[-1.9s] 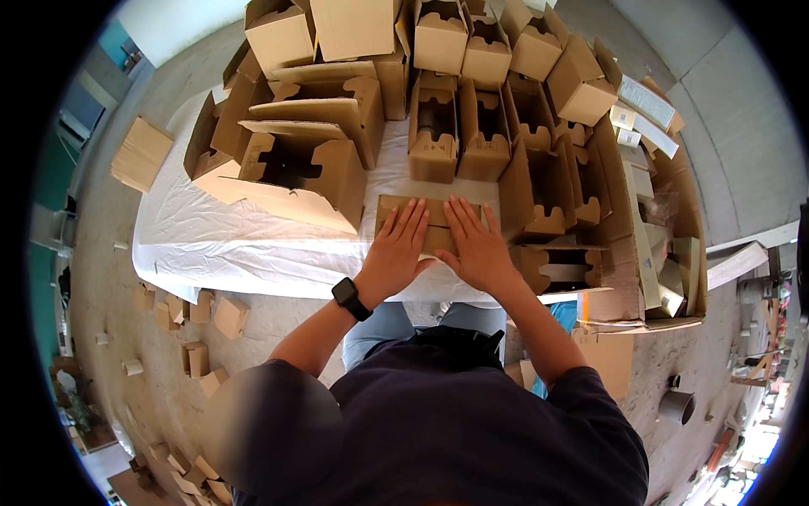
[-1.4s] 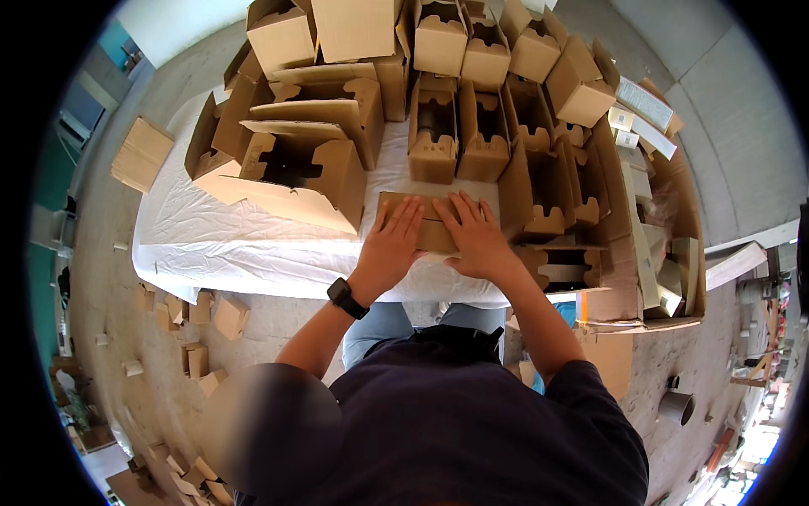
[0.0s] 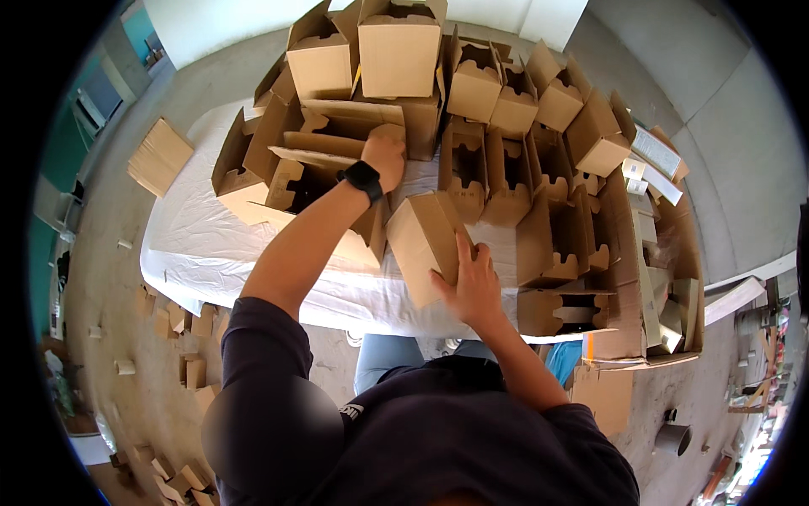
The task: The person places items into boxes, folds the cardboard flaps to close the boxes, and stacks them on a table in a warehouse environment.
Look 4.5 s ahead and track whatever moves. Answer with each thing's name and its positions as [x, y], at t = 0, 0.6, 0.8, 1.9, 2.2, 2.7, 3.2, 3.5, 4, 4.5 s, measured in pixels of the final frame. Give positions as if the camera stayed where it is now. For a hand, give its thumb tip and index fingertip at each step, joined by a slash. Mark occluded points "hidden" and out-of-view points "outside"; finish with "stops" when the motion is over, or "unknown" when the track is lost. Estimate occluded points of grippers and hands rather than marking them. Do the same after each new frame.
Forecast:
small narrow cardboard box: [427, 245] [431, 255] [429, 250] [406, 216] [406, 210] [403, 193] [403, 186] stops
large open cardboard box: [351, 129] [330, 127] stops
left hand: [392, 168]/[389, 168] [399, 166]/[411, 145] [419, 289]/[425, 253] [400, 282]/[376, 248] [408, 287]/[375, 248] [414, 268]/[377, 230] [414, 266]/[388, 227] [420, 286]/[418, 257] [417, 313]/[408, 280] [251, 264]/[252, 252]
right hand: [434, 278]/[461, 234] [436, 285]/[461, 241] [433, 285]/[459, 242] [406, 274]/[414, 230] [410, 265]/[401, 232] [419, 244]/[410, 211] [429, 242]/[420, 208] [467, 233]/[485, 196] [421, 243]/[418, 209] [339, 230]/[334, 198]

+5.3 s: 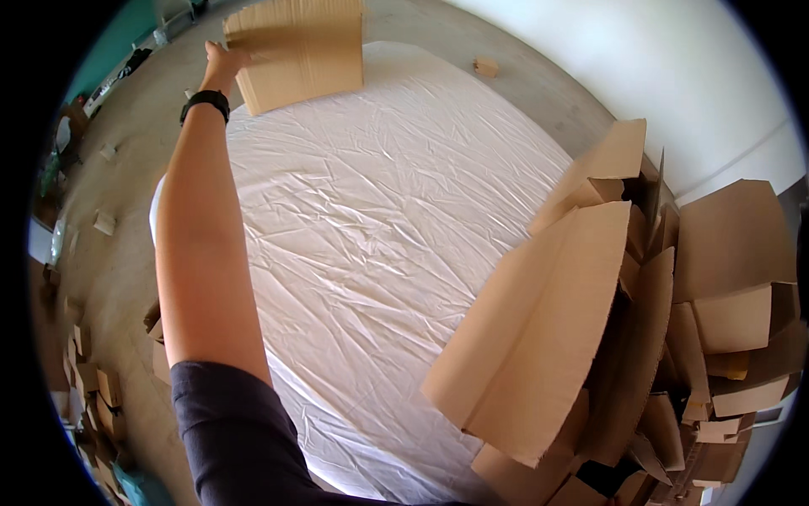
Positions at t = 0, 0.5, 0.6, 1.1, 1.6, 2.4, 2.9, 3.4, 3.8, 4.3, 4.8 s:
long cardboard box with notched flaps: [298, 53] [320, 59] [315, 96] [175, 421] outside outside outside outside outside outside outside
left hand: [255, 47]/[220, 42] [291, 87]/[276, 86] [288, 110]/[268, 115] [155, 381]/[144, 361] outside outside outside outside outside outside outside
right hand: outside outside/[609, 500] outside/[606, 495] [586, 488]/[603, 467] outside outside outside outside outside outside outside

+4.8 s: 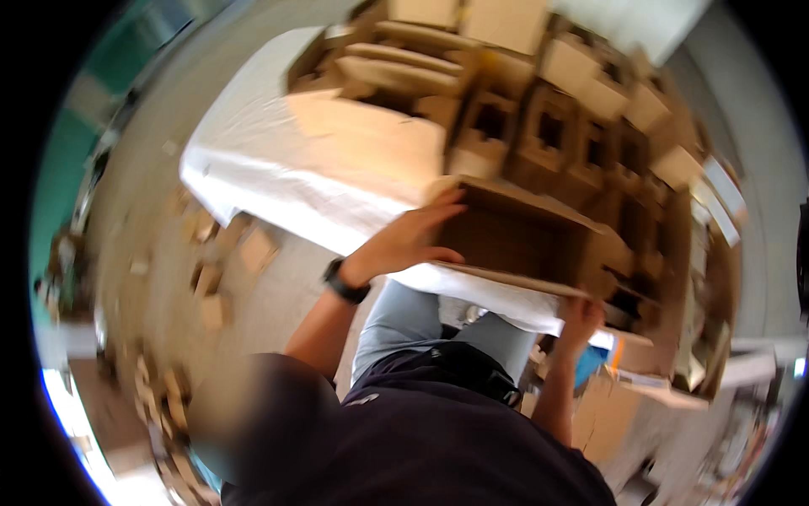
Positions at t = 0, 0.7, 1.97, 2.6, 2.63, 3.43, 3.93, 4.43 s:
long cardboard box with notched flaps: [518, 240] [525, 229] [524, 220] [521, 228] [522, 228] [526, 227] [520, 224] [520, 223]
left hand: [455, 254]/[464, 203] [456, 260]/[470, 214] [447, 256]/[494, 178] [465, 252]/[495, 168] [467, 251]/[494, 166] [467, 252]/[489, 165] stops
right hand: [580, 290]/[578, 290] [521, 282]/[553, 210] [543, 172]/[567, 158] [570, 254]/[598, 232] [571, 255]/[602, 234] [566, 261]/[594, 244] [677, 338]/[687, 333] [675, 349]/[684, 328]

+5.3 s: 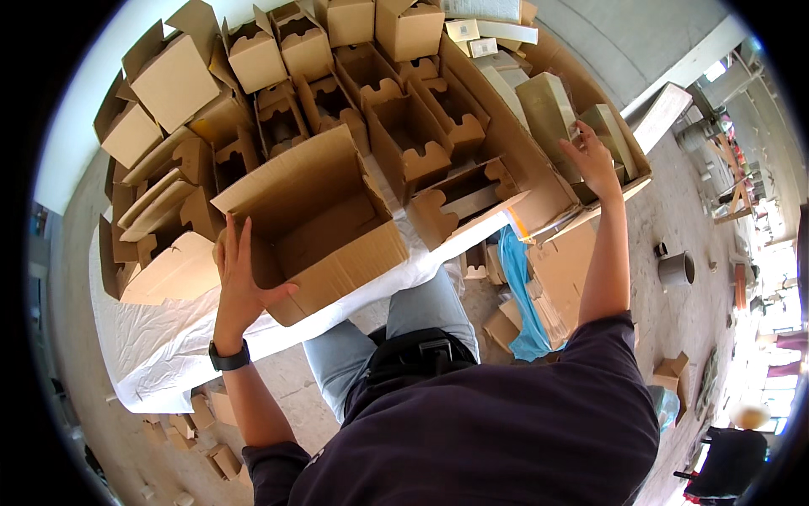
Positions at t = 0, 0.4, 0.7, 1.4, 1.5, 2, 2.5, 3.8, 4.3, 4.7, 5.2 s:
shiny gold product box: [551, 120] [584, 86] [538, 106] [273, 251] [273, 244] [294, 262] [252, 279] [252, 279] hidden hidden hidden
left hand: [292, 287]/[246, 219] [295, 290]/[248, 221] [298, 287]/[248, 219] [305, 287]/[243, 223] [306, 286]/[243, 222] [307, 287]/[245, 224] [306, 287]/[245, 225] [260, 296]/[266, 277] [268, 279]/[262, 268] [268, 269]/[248, 251] [267, 269]/[244, 247]
right hand: [562, 142]/[577, 123] [588, 115]/[606, 101] [557, 141]/[538, 101] [351, 216]/[325, 203] [347, 217]/[323, 205] [339, 248]/[319, 234] [311, 244]/[285, 228] [402, 210]/[384, 193] [383, 217]/[383, 200] [375, 208]/[380, 166] [368, 233]/[351, 182]

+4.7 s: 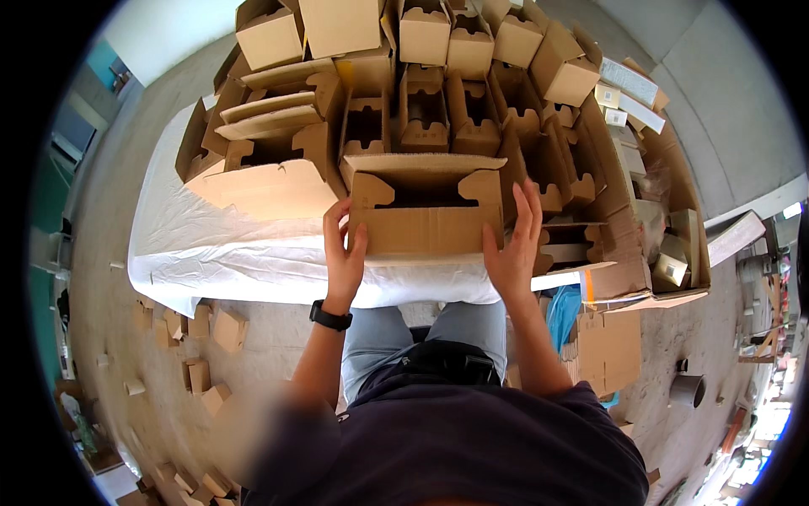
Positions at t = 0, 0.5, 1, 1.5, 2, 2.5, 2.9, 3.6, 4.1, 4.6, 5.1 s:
long cardboard box with notched flaps: [425, 209] [421, 215] [416, 214] [426, 213] [425, 225] [428, 221] [425, 225] [396, 268] [174, 314] [138, 180] [179, 133]
left hand: [361, 228]/[350, 203] [360, 227]/[346, 197] [362, 226]/[343, 188] [374, 242]/[345, 183] [360, 288]/[348, 186] [365, 275]/[368, 178] [366, 283]/[374, 201] [354, 333]/[326, 268] [229, 396]/[186, 383] [156, 209]/[125, 220] [191, 168]/[163, 163]
right hand: [489, 221]/[512, 187] [473, 239]/[479, 188] [469, 263]/[470, 196] [474, 241]/[507, 161] [471, 251]/[507, 208] [485, 244]/[503, 221] [479, 243]/[498, 220] [495, 285]/[505, 244] [378, 278]/[366, 231] [409, 240]/[409, 215] [395, 236]/[402, 214]

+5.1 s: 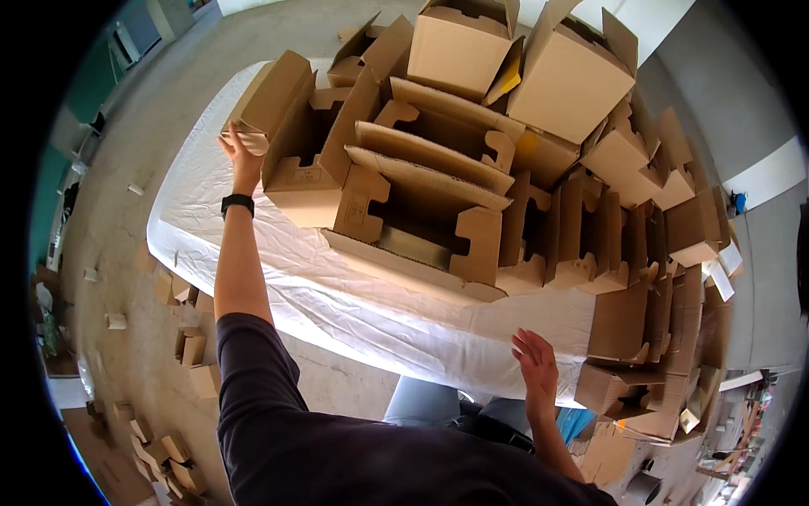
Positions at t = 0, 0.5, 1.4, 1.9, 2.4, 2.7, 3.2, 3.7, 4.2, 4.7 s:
flattened cardboard box blank: [607, 453] [607, 453] [607, 453] [607, 453] [611, 459] [619, 467] [630, 449] [576, 386] [585, 391] [582, 404]
left hand: [265, 145]/[230, 125] [312, 211]/[283, 186] [473, 315]/[476, 297] [518, 281]/[521, 280] [557, 384]/[560, 372] [559, 386]/[562, 376] [516, 367]/[531, 343] [480, 338]/[472, 300] [490, 324]/[486, 308] [512, 330]/[506, 304]
right hand: [521, 359]/[527, 332] [449, 308]/[468, 278] [496, 386]/[494, 375] [545, 455]/[562, 455] [563, 440]/[590, 443] [575, 481]/[591, 476] [596, 460]/[595, 454] [580, 359]/[605, 333] [615, 354]/[612, 335] [596, 366]/[613, 333]

